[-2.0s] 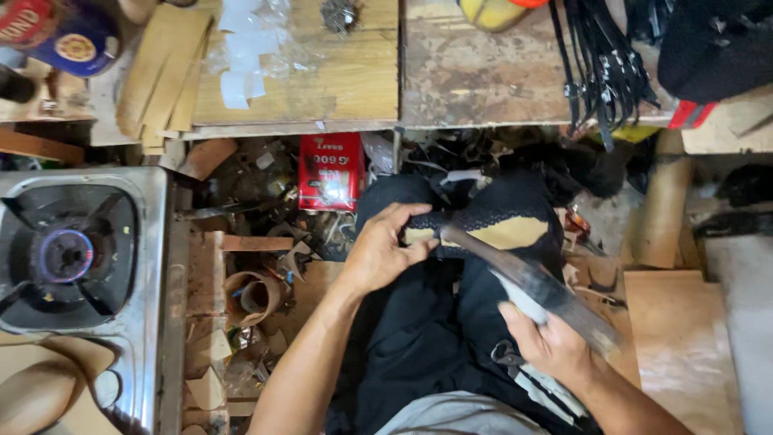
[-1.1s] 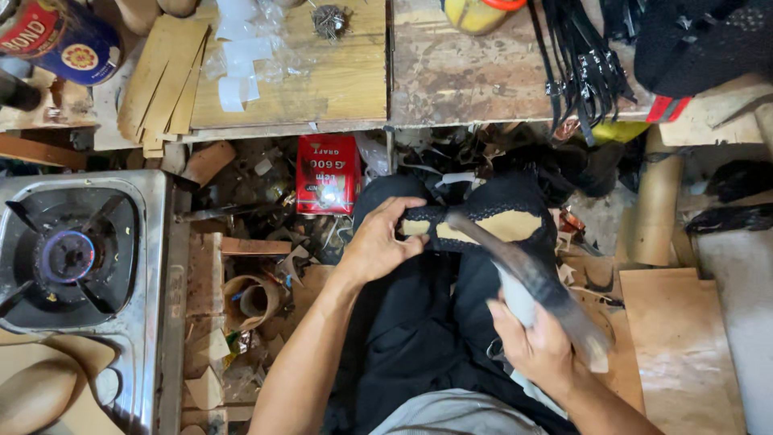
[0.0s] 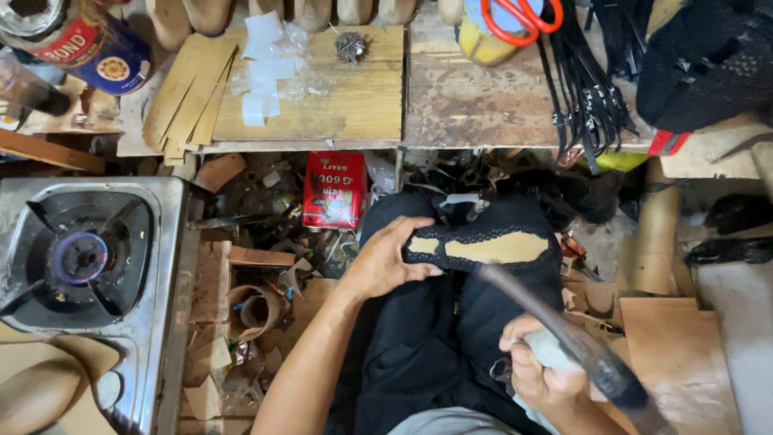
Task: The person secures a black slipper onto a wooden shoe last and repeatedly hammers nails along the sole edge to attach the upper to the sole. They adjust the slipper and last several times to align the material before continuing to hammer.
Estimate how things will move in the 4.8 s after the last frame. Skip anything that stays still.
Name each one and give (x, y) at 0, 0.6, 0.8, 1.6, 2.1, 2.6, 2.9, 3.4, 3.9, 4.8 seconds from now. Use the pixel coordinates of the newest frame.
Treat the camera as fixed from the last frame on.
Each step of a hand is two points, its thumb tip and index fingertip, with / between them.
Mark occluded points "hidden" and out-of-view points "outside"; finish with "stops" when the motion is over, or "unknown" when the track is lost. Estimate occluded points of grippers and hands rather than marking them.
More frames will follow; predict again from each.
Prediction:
hammer with white-wrapped handle: (558, 348) (479, 287) (461, 261) (360, 350) (274, 259) (245, 250) (276, 218) (319, 200) (326, 211) (275, 333)
black slipper on a last with tan insole: (481, 249) (297, 224) (297, 224) (297, 224) (297, 224) (297, 224) (297, 224) (283, 232) (297, 240) (317, 252)
tan cardboard strip: hidden hidden hidden (59, 124) (1, 60) outside (147, 190) (226, 222) (244, 232) (260, 250)
left hand: (432, 277)/(428, 224) (317, 137)/(312, 127) (226, 57)/(222, 47) (65, 156)/(56, 160) (1, 94)/(12, 94) outside (103, 196)/(113, 183) (141, 210)/(162, 193) (179, 227)/(188, 202) (220, 243)/(218, 223)
right hand: (507, 331)/(509, 322) (463, 300)/(474, 278) (444, 274)/(455, 256) (347, 361)/(359, 335) (259, 271)/(273, 253) (230, 260)/(246, 240) (244, 244)/(262, 232) (292, 225)/(312, 212) (299, 237)/(319, 223) (246, 306)/(259, 295)

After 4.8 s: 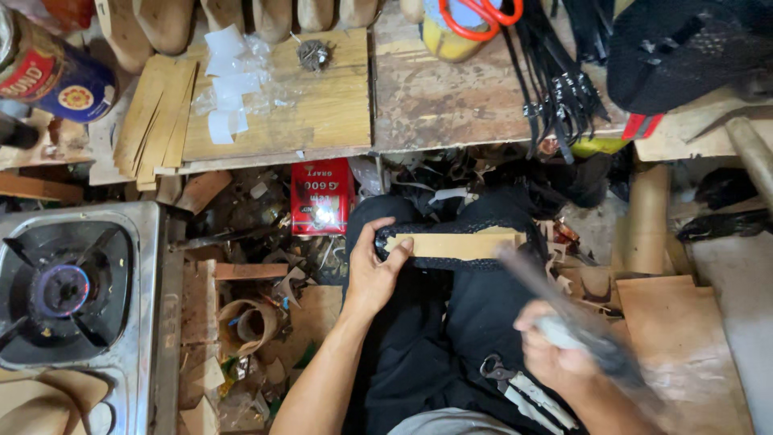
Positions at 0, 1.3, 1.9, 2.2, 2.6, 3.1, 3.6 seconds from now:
hammer with white-wrapped handle: (568, 332) (575, 319) (545, 292) (492, 254) (536, 281) (582, 271) (549, 229)
black slipper on a last with tan insole: (457, 247) (458, 232) (483, 226) (503, 224) (504, 227) (487, 242) (475, 281)
tan cardboard strip: (457, 245) (459, 226) (482, 224) (514, 221) (521, 221) (500, 238) hidden
left hand: (411, 242)/(397, 221) (413, 222)/(401, 203) (431, 234)/(425, 202) (442, 227)/(444, 195) (472, 222)/(456, 202) (454, 238)/(441, 219) (445, 293)/(437, 283)
right hand: (513, 306)/(515, 292) (522, 297)/(533, 297) (503, 286)/(502, 289) (496, 275)/(505, 251) (551, 295)/(554, 289) (586, 303)/(592, 289) (574, 260)/(596, 218)

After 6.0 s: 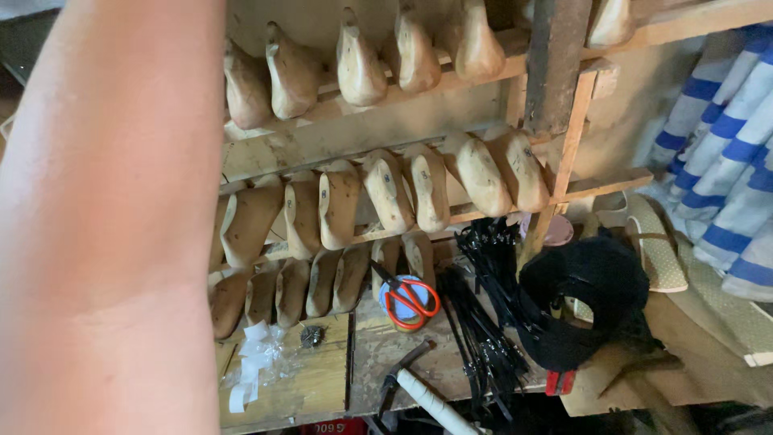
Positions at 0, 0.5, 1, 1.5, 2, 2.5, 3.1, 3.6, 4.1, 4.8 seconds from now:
black mesh slipper upper: hidden hidden hidden hidden hidden hidden (508, 295) (589, 238) (613, 319) (459, 431)

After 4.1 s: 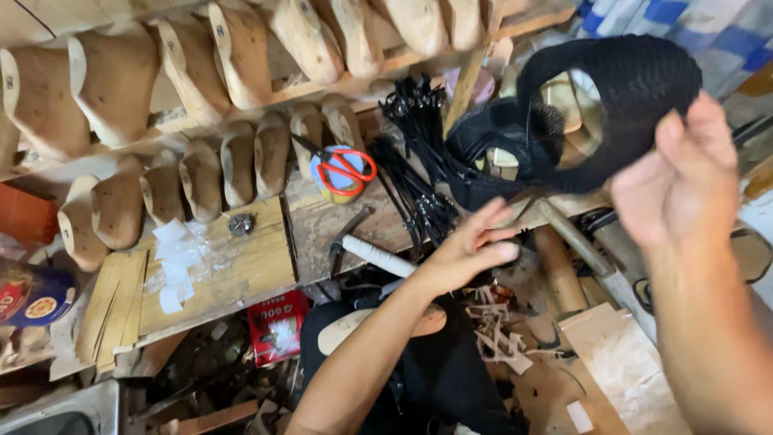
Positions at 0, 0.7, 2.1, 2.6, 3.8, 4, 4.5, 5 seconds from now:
wooden shoe last: (380, 326) (380, 326) (364, 306) (367, 304) (397, 329) stops
black mesh slipper upper: (610, 109) (467, 239) (329, 316) (331, 316) (344, 338) (344, 338) (344, 338) (354, 343)
small white plastic strip: hidden hidden (156, 275) (156, 275) (164, 288) (268, 325) (409, 409) (427, 362)
left hand: (509, 252)/(503, 200) (407, 245)/(415, 220) (292, 326)/(297, 330) (299, 319)/(298, 325) (170, 302)/(164, 302) (249, 351)/(251, 346) (384, 410)/(389, 403) (348, 358)/(319, 340)
right hand: (662, 136)/(671, 113) (585, 269)/(587, 231) (412, 305)/(408, 285) (412, 305)/(411, 284) (436, 328)/(433, 293) (438, 324)/(438, 299) (415, 412)/(414, 405) (450, 363)/(445, 353)

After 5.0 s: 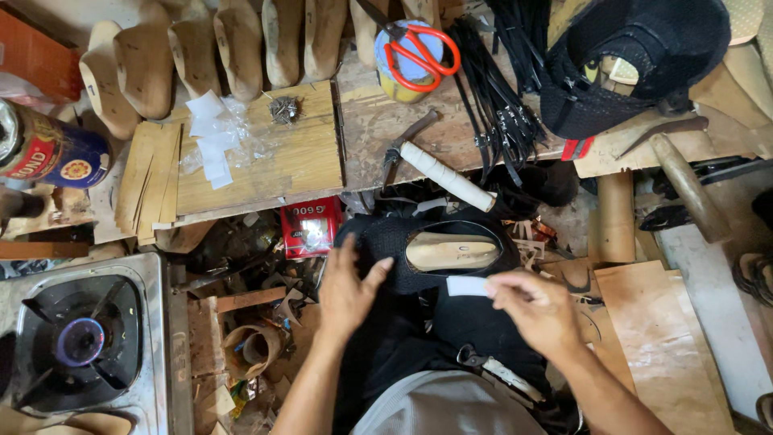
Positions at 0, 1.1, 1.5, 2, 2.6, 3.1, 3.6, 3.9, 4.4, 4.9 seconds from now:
wooden shoe last: (444, 253) (444, 253) (444, 253) (451, 246) (448, 247) (450, 246) (457, 260) (455, 279) (456, 296) (451, 305)
black mesh slipper upper: (394, 254) (448, 262) (438, 264) (399, 254) (398, 252) (398, 252) (407, 262) (412, 265) (421, 272) (424, 274)
small white plastic strip: (469, 286) (521, 244) (522, 246) (508, 241) (503, 242) (512, 239) hidden hidden hidden hidden
left hand: (386, 268)/(358, 244) (422, 268)/(414, 272) (406, 266)/(400, 270) (362, 252)/(364, 256) (364, 246)/(362, 251) (364, 243)/(361, 247) (367, 263)/(363, 264) (362, 279)/(358, 279) (363, 290)/(357, 288) (362, 292)/(357, 293)
right hand: (495, 291)/(490, 281) (535, 248)/(539, 244) (535, 247)/(539, 243) (507, 246)/(513, 235) (501, 251)/(509, 233) (505, 250)/(507, 233) (516, 265)/(513, 245) (543, 289)/(533, 257) (536, 306)/(534, 270) (551, 296)/(536, 271)

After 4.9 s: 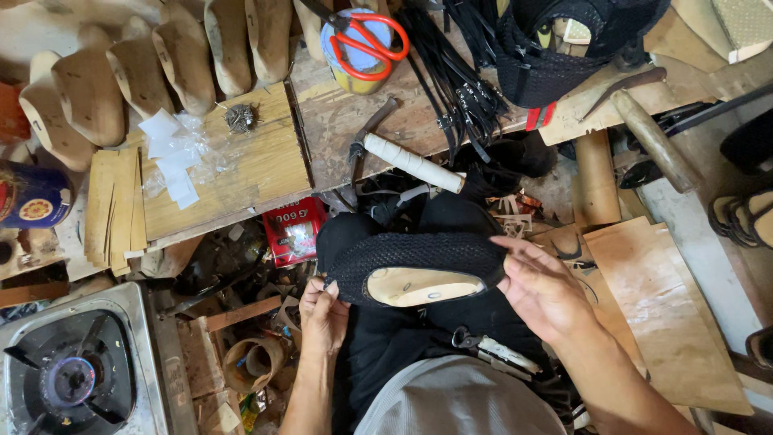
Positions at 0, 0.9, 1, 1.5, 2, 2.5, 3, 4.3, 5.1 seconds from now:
wooden shoe last: (419, 286) (419, 314) (419, 321) (435, 296) (444, 273) (462, 266) (467, 247) (412, 307) (406, 301)
black mesh slipper upper: (386, 260) (397, 274) (397, 279) (394, 272) (391, 284) (410, 286) (423, 285) (436, 301) (438, 288)
pincers with white handles: (496, 350) (496, 350) (496, 350) (496, 350) (496, 350) (496, 350) (496, 350) (496, 350) (501, 307)
left hand: (332, 286)/(327, 289) (332, 304)/(325, 303) (332, 309)/(327, 308) (335, 312)/(332, 310) (348, 303)/(345, 303) (373, 308)/(371, 313) (400, 307)/(398, 311) (405, 260)/(410, 249) (405, 253)/(402, 236)
right hand: (511, 263)/(495, 240) (514, 282)/(505, 272) (517, 288)/(511, 273) (534, 269)/(523, 244) (509, 255)/(507, 249) (444, 331)/(453, 312) (436, 305)/(436, 288) (414, 273)/(411, 252) (502, 339)/(490, 293)

